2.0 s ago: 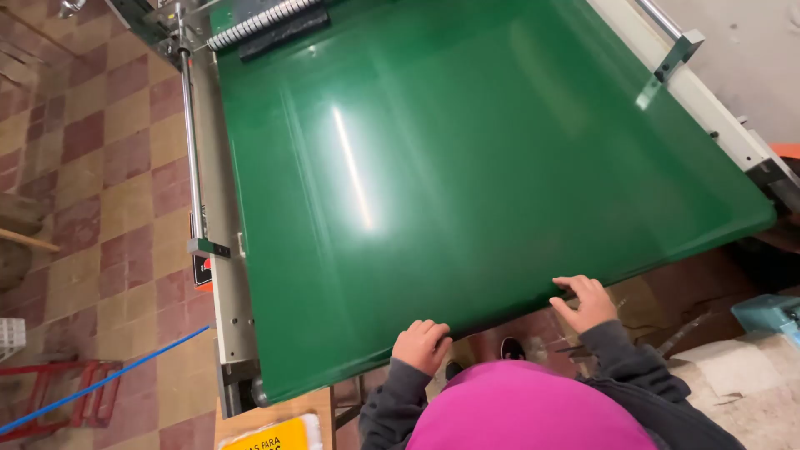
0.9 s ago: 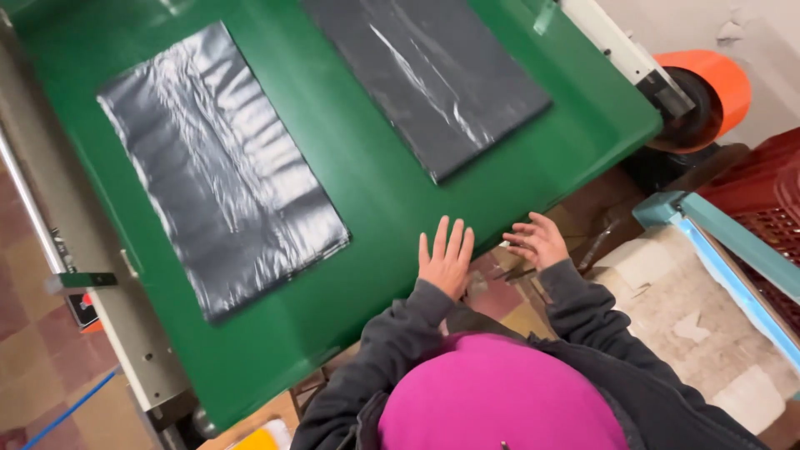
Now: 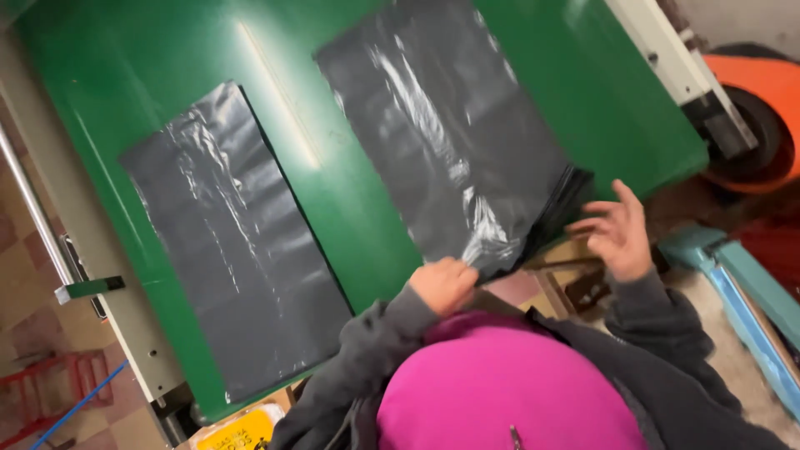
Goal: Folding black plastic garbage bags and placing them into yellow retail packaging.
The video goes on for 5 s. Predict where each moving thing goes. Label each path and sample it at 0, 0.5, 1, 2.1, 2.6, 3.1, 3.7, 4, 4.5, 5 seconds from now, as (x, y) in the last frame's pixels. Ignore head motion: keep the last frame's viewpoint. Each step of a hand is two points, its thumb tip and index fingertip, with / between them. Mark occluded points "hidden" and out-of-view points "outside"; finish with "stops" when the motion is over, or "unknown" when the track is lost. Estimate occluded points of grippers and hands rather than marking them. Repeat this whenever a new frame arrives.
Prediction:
stack of black garbage bags: (450, 144) (437, 155) (434, 150) (458, 203) (450, 209) (466, 198) (485, 183) stops
stack of black garbage bags: (238, 244) (238, 244) (238, 244) (238, 244) (238, 244) (238, 244) (252, 239) (253, 236) (307, 222) (310, 229)
left hand: (475, 292)/(466, 283) (384, 192)/(382, 181) (357, 177)/(360, 174) (455, 204)/(429, 160) (424, 282)/(418, 275) (412, 194)/(401, 201) (314, 389)/(266, 354) (267, 388)/(248, 368) (209, 272)/(214, 267) (211, 279)/(215, 284)
right hand: (593, 239)/(619, 184) (516, 147)/(511, 113) (446, 61)/(449, 26) (427, 190)/(436, 151) (433, 291)/(424, 253) (514, 203)/(508, 207) (353, 369)/(311, 343) (316, 345)/(306, 339) (266, 178)/(252, 154) (252, 172)/(245, 158)

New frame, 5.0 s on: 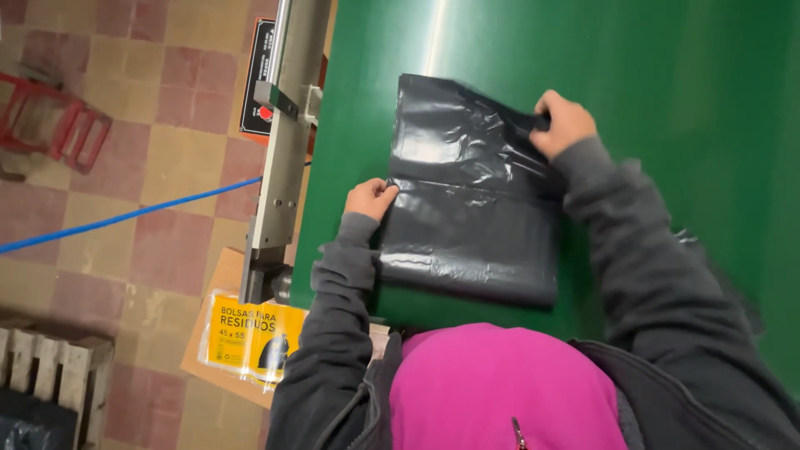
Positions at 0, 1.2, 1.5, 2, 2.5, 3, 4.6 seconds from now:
stack of black garbage bags: (475, 198) (514, 265) (533, 252) (501, 266) (525, 262) (529, 287) (483, 304)
yellow printed retail package: (252, 337) (252, 337) (252, 337) (252, 337) (249, 337) (321, 283) (469, 221)
left hand: (396, 186)/(387, 190) (484, 224)/(485, 260) (513, 238)/(487, 210) (395, 343)/(383, 332) (288, 350)/(281, 348) (384, 296)/(383, 289) (429, 291)/(426, 286)
right hand: (534, 130)/(540, 113) (520, 324)/(514, 313) (570, 297)/(557, 292) (493, 283)/(497, 259) (521, 280)/(533, 269) (553, 303)/(549, 287) (528, 271)/(528, 273)

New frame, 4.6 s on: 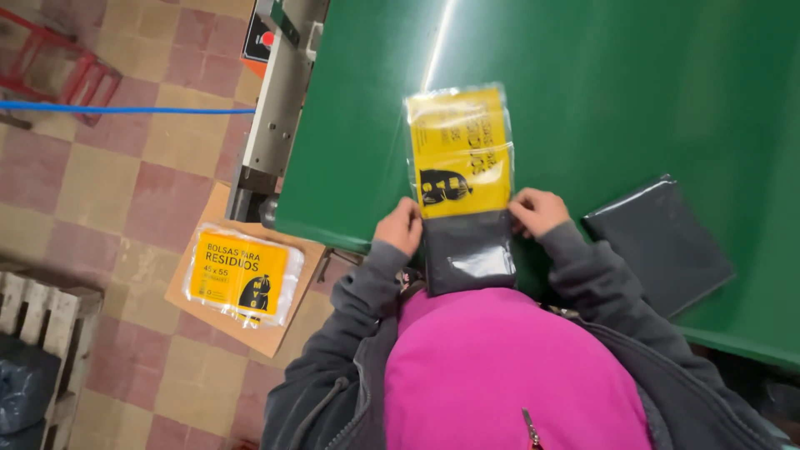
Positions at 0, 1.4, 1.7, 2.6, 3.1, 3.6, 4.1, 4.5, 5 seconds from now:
stack of black garbage bags: (662, 246) hidden (643, 251) (631, 295) (623, 271) (598, 303) hidden hidden hidden
yellow printed retail package: (460, 153) (472, 163) (472, 163) (472, 163) (472, 163) (472, 163) (472, 163) hidden hidden
yellow printed retail package: (241, 274) (232, 265) (365, 184) (617, 162) (632, 153) (618, 223) (643, 139) (463, 165) (466, 155)
left hand: (416, 217)/(413, 212) (241, 268)/(240, 263) (426, 224)/(425, 216) (637, 236)/(641, 216) (600, 228)/(592, 214) (560, 274)/(558, 268) (528, 159)/(527, 143) (432, 208)/(428, 203) (508, 181)/(480, 118)

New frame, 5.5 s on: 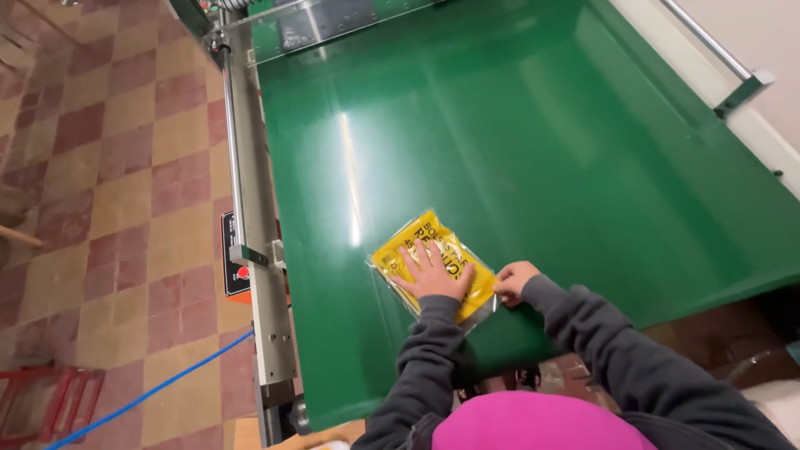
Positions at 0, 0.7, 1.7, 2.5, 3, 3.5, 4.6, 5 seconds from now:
yellow printed retail package: hidden (773, 401) outside outside outside outside outside outside
yellow printed retail package: (434, 269) (765, 396) outside outside outside outside outside outside
left hand: (473, 269)/(429, 242) (747, 415)/(765, 367) outside outside outside outside outside outside
right hand: (496, 287)/(498, 284) outside outside outside outside outside outside outside

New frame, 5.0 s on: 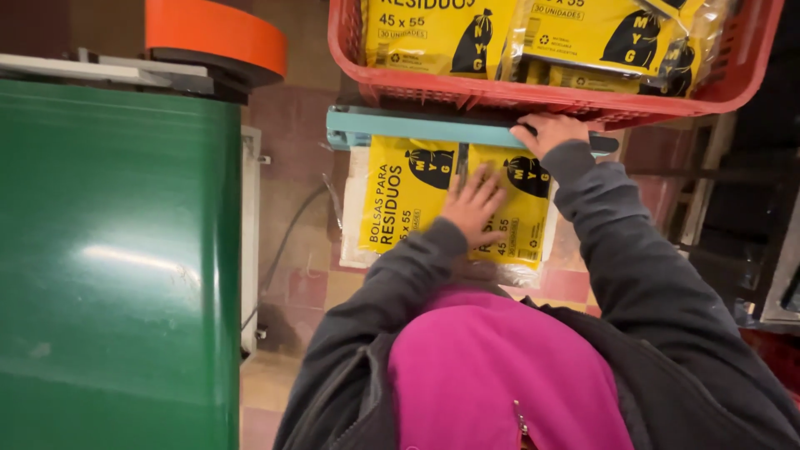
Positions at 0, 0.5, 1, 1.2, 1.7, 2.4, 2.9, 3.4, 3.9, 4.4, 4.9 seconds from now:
yellow printed retail package: (409, 196) (411, 199) (412, 198) (412, 200) (412, 200) (410, 200) (412, 201) (421, 200) (402, 215) (532, 137) outside
yellow printed retail package: (506, 206) (503, 208) (503, 208) (503, 208) (503, 208) (503, 208) (503, 208) (508, 207) (544, 227) (599, 207) outside
light blue heat sealer arm: (470, 131) (468, 130) (468, 128) (469, 130) (470, 129) (469, 129) (489, 150) (576, 212) stops
left hand: (502, 239)/(501, 187) (373, 224)/(352, 214) (366, 219)/(360, 222) (366, 220)/(360, 221) (371, 217)/(361, 217) (382, 215)/(361, 217) (389, 220)/(358, 214) (408, 184)/(378, 173) (385, 218)/(372, 200) (444, 208)/(456, 169) (597, 42)/(614, 21)
right hand: (511, 130)/(521, 121) (511, 130)/(517, 119) (511, 130)/(518, 120) (511, 130)/(519, 122) (510, 130)/(520, 123) (511, 131)/(519, 123) (523, 131)/(526, 126) (526, 203)/(556, 187) (562, 230)/(567, 212) (626, 213)/(624, 177) (713, 196)/(799, 161)

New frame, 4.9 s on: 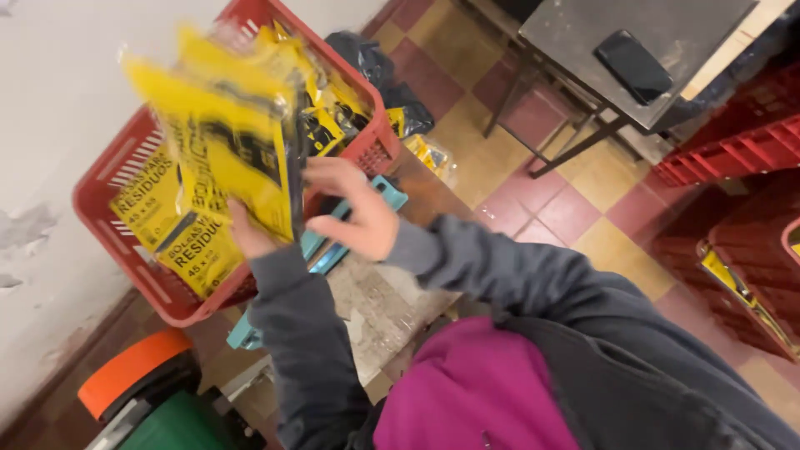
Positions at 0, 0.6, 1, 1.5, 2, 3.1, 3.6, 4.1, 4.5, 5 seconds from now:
yellow printed retail package: (244, 81) (231, 83) (178, 154) hidden hidden hidden hidden hidden hidden hidden
yellow printed retail package: (225, 150) (289, 121) (246, 183) hidden hidden hidden hidden hidden hidden hidden
left hand: (235, 194)/(245, 167) (273, 148)/(237, 146) (279, 377)/(263, 370) outside outside outside outside outside outside outside
right hand: (322, 217)/(327, 164) (469, 255)/(465, 252) (397, 294)/(383, 293) outside outside outside outside outside outside outside

